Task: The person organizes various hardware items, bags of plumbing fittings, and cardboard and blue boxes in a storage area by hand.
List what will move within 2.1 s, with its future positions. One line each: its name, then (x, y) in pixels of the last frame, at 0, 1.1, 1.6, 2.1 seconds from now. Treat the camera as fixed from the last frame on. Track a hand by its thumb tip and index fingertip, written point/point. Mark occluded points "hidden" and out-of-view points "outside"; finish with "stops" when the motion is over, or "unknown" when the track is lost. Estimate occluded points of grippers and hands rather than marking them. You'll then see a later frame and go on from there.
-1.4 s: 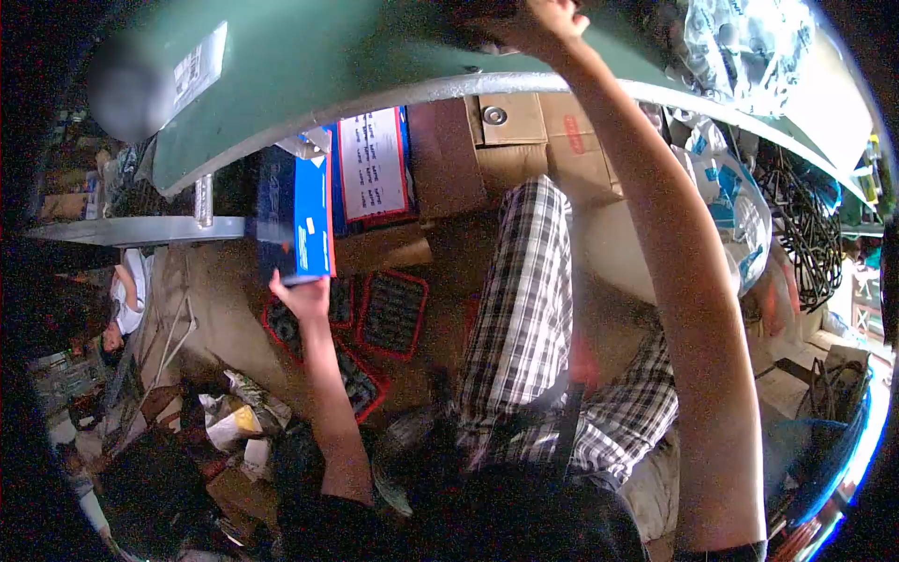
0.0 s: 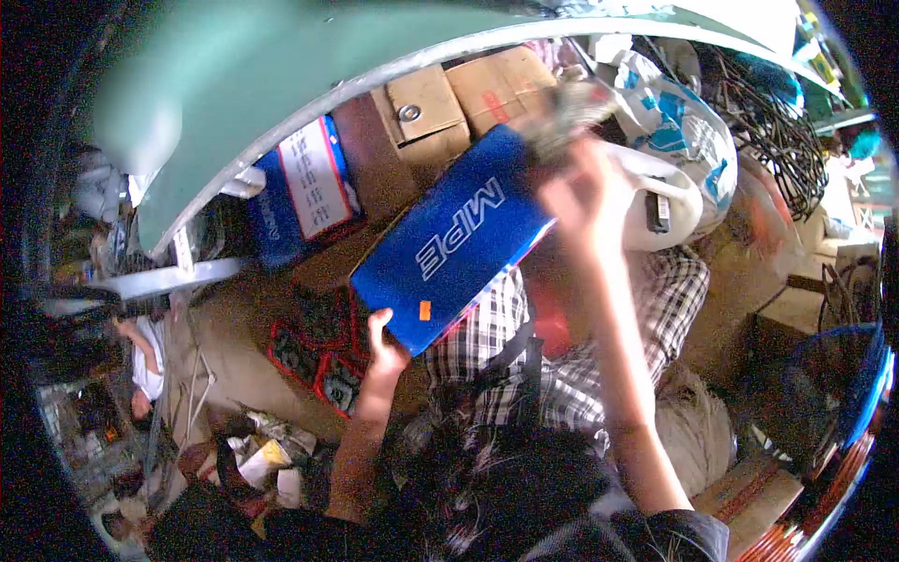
blue MPE box: (452, 239) (446, 247) (433, 248) (448, 220)
dirty cleaning rag: (565, 115) (451, 167) (520, 163) (362, 299)
left hand: (382, 310)/(402, 284) (390, 313)/(398, 287) (351, 253)/(359, 241) (339, 228)/(362, 242)
right hand: (541, 183)/(555, 160) (477, 203)/(479, 171) (518, 206)/(522, 183) (374, 360)/(373, 343)

